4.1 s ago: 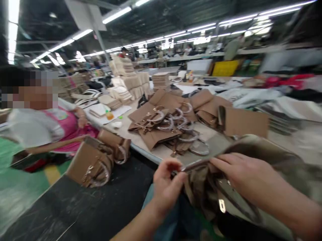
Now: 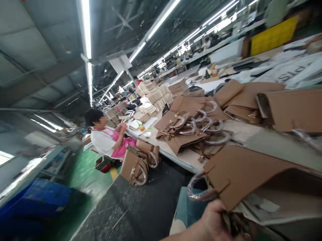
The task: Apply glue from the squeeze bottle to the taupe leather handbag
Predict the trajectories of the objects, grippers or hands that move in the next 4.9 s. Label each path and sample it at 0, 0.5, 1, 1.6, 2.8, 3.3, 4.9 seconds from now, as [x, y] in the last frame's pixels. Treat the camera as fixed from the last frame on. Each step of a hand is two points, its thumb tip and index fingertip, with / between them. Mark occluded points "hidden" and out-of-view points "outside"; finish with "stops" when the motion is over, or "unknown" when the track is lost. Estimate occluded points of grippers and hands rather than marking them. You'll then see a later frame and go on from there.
taupe leather handbag: [257, 181] [225, 190] [229, 191] [234, 193] [235, 191] [235, 192] hidden
left hand: [229, 202]/[242, 209] [217, 216]/[214, 211] unknown

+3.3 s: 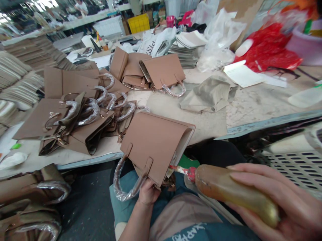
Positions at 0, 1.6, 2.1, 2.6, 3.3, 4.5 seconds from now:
amber glue squeeze bottle with red nozzle: [231, 189] [224, 201] [224, 196] [221, 197] [223, 188] [229, 159]
right hand: [240, 199]/[232, 179] [242, 210]/[227, 191] [240, 203]/[228, 188] [236, 202]/[223, 186] [240, 195]/[223, 181] [237, 165]/[237, 151]

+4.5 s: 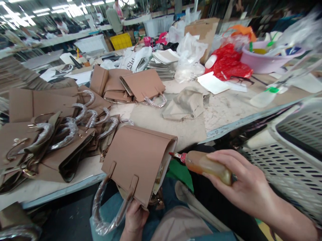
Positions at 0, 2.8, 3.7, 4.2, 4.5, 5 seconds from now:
taupe leather handbag: [138, 163] [166, 125] [172, 122] [172, 120] [172, 119] [170, 116]
amber glue squeeze bottle with red nozzle: [206, 166] [210, 156] [210, 159] [211, 163] stops
left hand: [142, 193]/[141, 184] [179, 130]/[170, 132] [183, 124]/[175, 125] unknown
right hand: [213, 171]/[210, 157] [214, 159]/[212, 150] [220, 165]/[214, 156] [221, 170]/[214, 163] stops

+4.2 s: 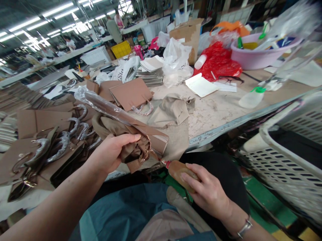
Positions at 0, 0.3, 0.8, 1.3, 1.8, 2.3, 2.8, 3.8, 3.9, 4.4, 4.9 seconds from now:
taupe leather handbag: [132, 137] [132, 136] [127, 135] [126, 133] [129, 131] [130, 130] [132, 128] [141, 123] [137, 125] [123, 142] [81, 178]
amber glue squeeze bottle with red nozzle: [182, 175] [185, 172] [185, 173] [187, 167] [186, 165] [186, 166] [191, 162] [195, 158] [191, 161] hidden hidden
right hand: [193, 182]/[184, 176] [195, 181]/[186, 175] [197, 182]/[187, 176] [196, 175]/[191, 168] [195, 171]/[191, 165] [196, 172]/[191, 165] [198, 167]/[194, 162] [198, 163]/[198, 155] [197, 167]/[198, 157] unknown

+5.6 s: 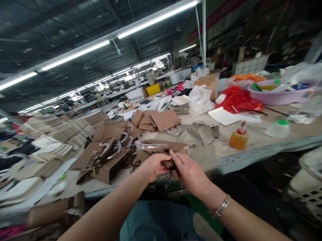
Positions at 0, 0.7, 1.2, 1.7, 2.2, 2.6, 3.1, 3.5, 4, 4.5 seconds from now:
taupe leather handbag: [161, 155] [167, 148] [169, 145] [170, 144] [173, 145] [171, 146] [166, 142] [157, 145] [160, 156] [165, 157]
amber glue squeeze bottle with red nozzle: [239, 139] [239, 139] [239, 139] [239, 139] [239, 139] [239, 139] [235, 138] [214, 134] [200, 137] [199, 137]
left hand: [172, 157]/[172, 158] [175, 149]/[174, 137] [171, 140]/[173, 138] [176, 146]/[178, 133] [173, 137]/[172, 135] [169, 136]/[166, 135] [163, 127]/[159, 129] [156, 124]/[152, 125] [163, 130]/[158, 131] [168, 131]/[164, 132]
right hand: [178, 165]/[169, 152] [185, 145]/[182, 145] [184, 143]/[181, 136] [182, 143]/[178, 141] [206, 144]/[200, 136] [239, 145]/[264, 135] [228, 143]/[240, 133] [220, 140]/[213, 130] [204, 141]/[194, 136] [202, 141]/[194, 137]

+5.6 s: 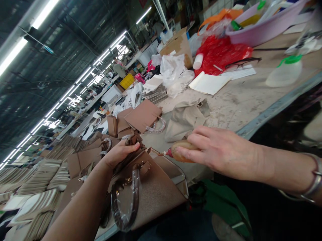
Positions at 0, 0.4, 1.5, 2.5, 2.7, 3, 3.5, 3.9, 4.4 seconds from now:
taupe leather handbag: [150, 186] [151, 186] [151, 189] [149, 188] [150, 188] [148, 190] [146, 192] [148, 191] [146, 193]
amber glue squeeze bottle with red nozzle: [185, 151] [184, 148] [192, 152] [190, 167] [169, 171] [175, 184] [171, 188] [165, 179] [176, 185]
left hand: [142, 145]/[141, 145] [143, 145]/[141, 145] [147, 148]/[145, 148] [148, 149]/[144, 150] [149, 149]/[146, 151] [148, 150]/[146, 150] stops
right hand: [193, 151]/[179, 151] [190, 148]/[178, 148] [198, 152]/[181, 151] [204, 164]/[189, 163] [203, 157]/[184, 158] [209, 170]/[191, 169] [207, 171]/[190, 168] [203, 160]/[183, 160] [207, 173]/[191, 171]

